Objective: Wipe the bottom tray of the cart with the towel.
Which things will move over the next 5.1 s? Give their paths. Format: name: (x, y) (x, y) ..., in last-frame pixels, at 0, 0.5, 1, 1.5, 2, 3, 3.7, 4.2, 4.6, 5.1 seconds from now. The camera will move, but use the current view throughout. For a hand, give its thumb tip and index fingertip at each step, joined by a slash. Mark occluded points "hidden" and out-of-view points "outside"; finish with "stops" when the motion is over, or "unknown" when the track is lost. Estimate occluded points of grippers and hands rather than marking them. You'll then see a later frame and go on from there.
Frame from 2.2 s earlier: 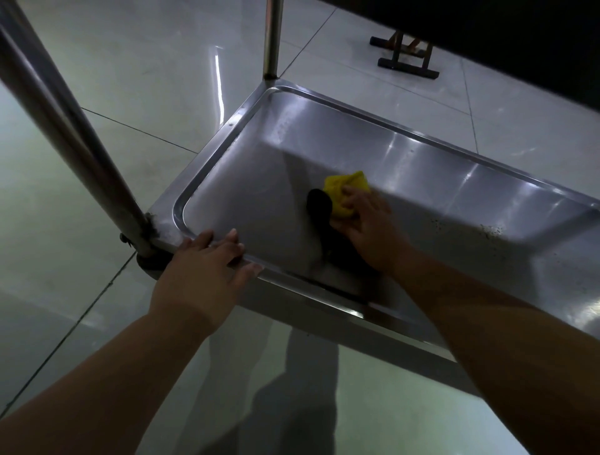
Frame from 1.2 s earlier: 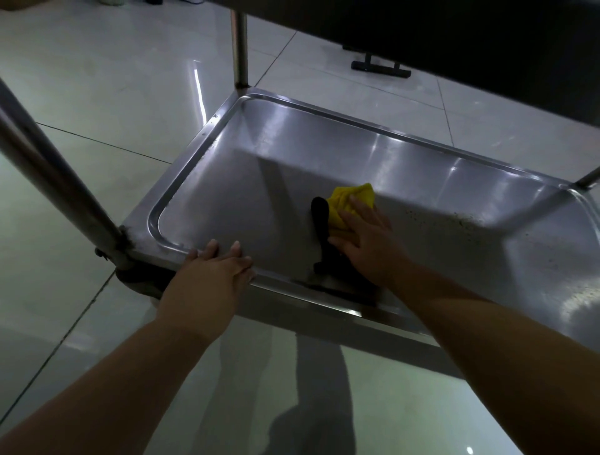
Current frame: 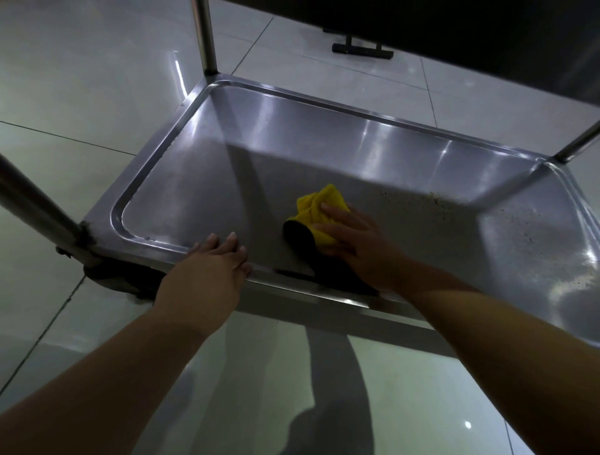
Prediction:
yellow towel with black trim: (317, 225) (326, 241) (373, 195) (327, 240) (304, 250) (379, 264) (296, 235) (353, 188) (328, 218) (382, 193)
stainless steel wheeled cart: (345, 199) (346, 201) (344, 199) (348, 200) (347, 200) (343, 192) (300, 174) (313, 179) (321, 183) (321, 181)
left hand: (247, 256)/(250, 239) (247, 259)/(242, 263) (240, 271)/(245, 273) (247, 259)/(252, 261) (246, 261)/(236, 266) (346, 289)/(339, 268) (246, 252)/(240, 247) (258, 245)/(242, 261) (279, 251)/(269, 260) (280, 249)/(268, 260)
right hand: (329, 248)/(314, 219) (326, 272)/(319, 244) (366, 200)/(369, 177) (334, 264)/(320, 236) (304, 279)/(293, 252) (372, 298)/(369, 262) (293, 265)/(288, 231) (344, 202)/(347, 177) (332, 246)/(323, 225) (362, 200)/(376, 181)

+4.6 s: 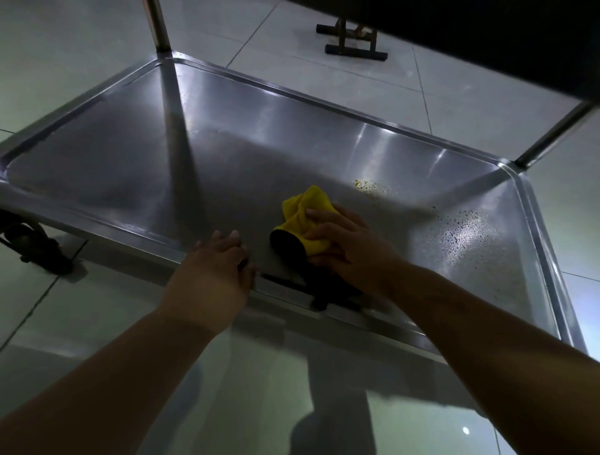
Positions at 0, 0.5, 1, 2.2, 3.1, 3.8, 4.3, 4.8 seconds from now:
yellow towel with black trim: (306, 228) (366, 200) (388, 202) (343, 252) (391, 272) (342, 257) (404, 207) (427, 206)
left hand: (251, 264)/(242, 272) (252, 262)/(242, 272) (252, 261)/(238, 269) (268, 282)/(256, 282) (292, 323)/(297, 303) (285, 290)/(266, 288) (299, 285)/(273, 289) (305, 286)/(306, 278)
right hand: (309, 258)/(301, 234) (344, 208)/(360, 187) (375, 212)/(385, 187) (354, 276)/(336, 255) (385, 304)/(380, 273) (353, 288)/(337, 261) (388, 218)/(395, 197) (414, 216)/(420, 196)

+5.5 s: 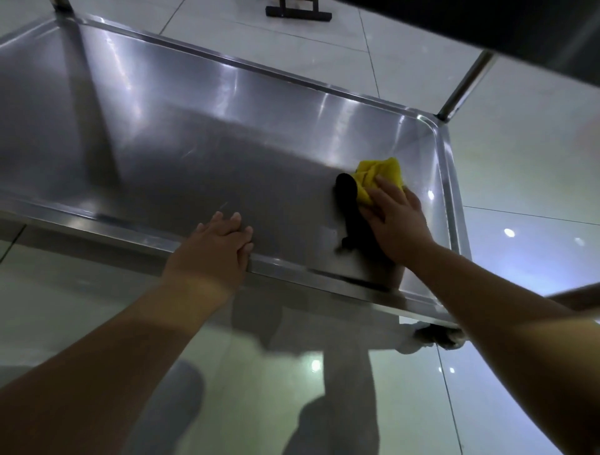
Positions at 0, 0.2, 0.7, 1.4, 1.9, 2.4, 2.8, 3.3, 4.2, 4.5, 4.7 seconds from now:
yellow towel with black trim: (369, 190) (327, 227) (359, 223) (314, 243) (363, 175) (346, 175) (377, 187) (402, 204) (403, 230) (418, 220) (423, 223)
stainless steel wheeled cart: (217, 154) (218, 155) (215, 153) (210, 155) (205, 147) (207, 146) (207, 147) (216, 150) (227, 150) stops
left hand: (244, 249)/(244, 240) (247, 249)/(243, 245) (245, 240)/(244, 225) (243, 252)/(245, 241) (240, 252)/(245, 247) (242, 243)/(245, 240) (269, 257)/(248, 240) (282, 266)/(271, 264) (308, 273)/(294, 238) (315, 271)/(298, 238) (312, 277)/(297, 238)
right hand: (363, 207)/(364, 185) (330, 261)/(323, 238) (348, 250)/(349, 227) (310, 276)/(307, 251) (362, 187)/(363, 166) (341, 190)/(342, 167) (357, 197)/(364, 179) (399, 226)/(392, 194) (388, 241)/(391, 219) (411, 239)/(408, 207) (412, 241)/(409, 218)

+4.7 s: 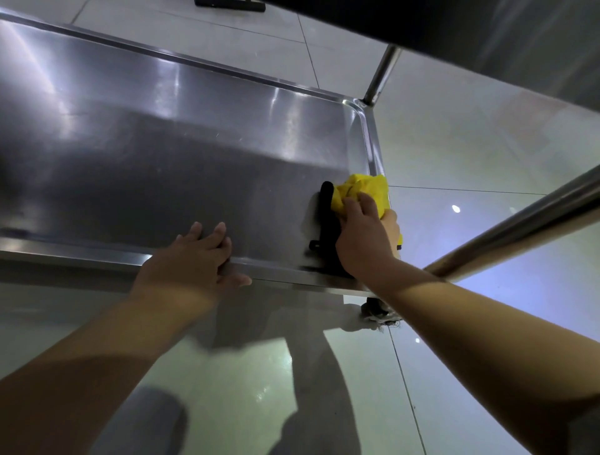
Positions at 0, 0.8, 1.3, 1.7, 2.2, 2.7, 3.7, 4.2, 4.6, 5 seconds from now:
yellow towel with black trim: (357, 205) (374, 236) (369, 222) (345, 217) (385, 212) (362, 215) (351, 227) (301, 222) (317, 223) (311, 222)
stainless steel wheeled cart: (142, 146) (176, 132) (165, 121) (172, 119) (196, 123) (195, 124) (185, 127) (182, 125) (175, 125) (165, 124)
left hand: (250, 270)/(234, 233) (280, 238)/(261, 209) (210, 240)/(212, 215) (215, 238)/(211, 214) (248, 239)/(262, 211) (258, 227)/(266, 208) (217, 240)/(218, 217) (214, 227)/(211, 213) (209, 229)/(202, 213) (169, 246)/(163, 229)
right hand: (349, 223)/(345, 201) (372, 274)/(383, 242) (354, 252)/(357, 214) (340, 269)/(333, 216) (377, 227)/(375, 206) (355, 239)/(356, 206) (356, 253)/(351, 213) (309, 240)/(297, 212) (315, 248)/(313, 208) (302, 243)/(304, 207)

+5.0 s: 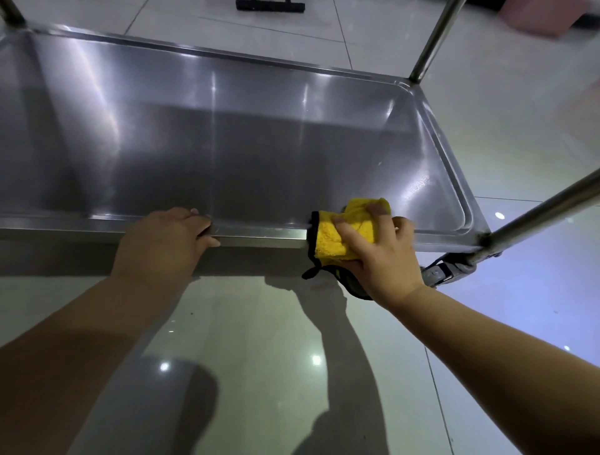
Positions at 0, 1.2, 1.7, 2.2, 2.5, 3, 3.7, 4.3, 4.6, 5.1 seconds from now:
yellow towel with black trim: (347, 235) (331, 232) (255, 229) (317, 240) (267, 243) (277, 243) (231, 243) (168, 243) (175, 244) (81, 248)
stainless steel wheeled cart: (206, 133) (199, 134) (206, 137) (233, 146) (233, 147) (231, 149) (213, 147) (190, 149) (174, 149) (157, 152)
left hand: (205, 253)/(200, 237) (178, 234)/(174, 213) (170, 245)/(167, 231) (238, 248)/(229, 235) (218, 266)/(226, 246) (117, 272)/(109, 251) (113, 269)/(102, 241) (95, 272)/(91, 249) (36, 266)/(7, 249) (5, 280)/(1, 246)
right hand: (337, 256)/(341, 219) (328, 257)/(329, 220) (270, 261)/(255, 219) (315, 270)/(313, 228) (274, 282)/(264, 232) (274, 270)/(269, 226) (239, 277)/(226, 228) (171, 275)/(163, 233) (180, 279)/(163, 229) (98, 297)/(76, 242)

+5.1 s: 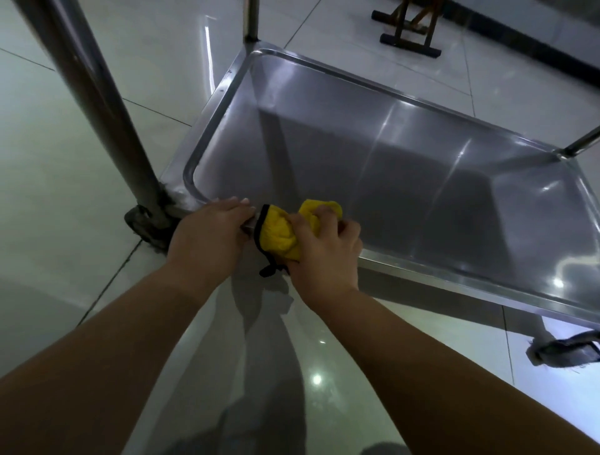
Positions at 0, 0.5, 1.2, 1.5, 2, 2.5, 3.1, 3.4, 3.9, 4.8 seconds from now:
yellow towel with black trim: (292, 231) (369, 254) (285, 231) (336, 249) (281, 233) (283, 233) (214, 214) (253, 226) (225, 222) (347, 252)
stainless steel wheeled cart: (394, 178) (399, 181) (404, 181) (408, 182) (404, 181) (397, 181) (377, 170) (381, 172) (384, 175) (418, 172)
left hand: (239, 239)/(248, 212) (240, 235)/(237, 218) (233, 234)/(241, 215) (244, 238)/(234, 230) (224, 240)/(234, 228) (142, 184)/(119, 197) (161, 164)/(136, 131) (161, 167)/(141, 137) (168, 170)/(145, 137) (166, 187)/(139, 148)
right hand: (290, 274)/(293, 225) (355, 284)/(369, 241) (291, 274)/(289, 224) (326, 292)/(335, 240) (280, 282)/(286, 233) (277, 259)/(282, 212) (217, 257)/(218, 210) (249, 263)/(260, 217) (233, 262)/(240, 220) (348, 277)/(347, 227)

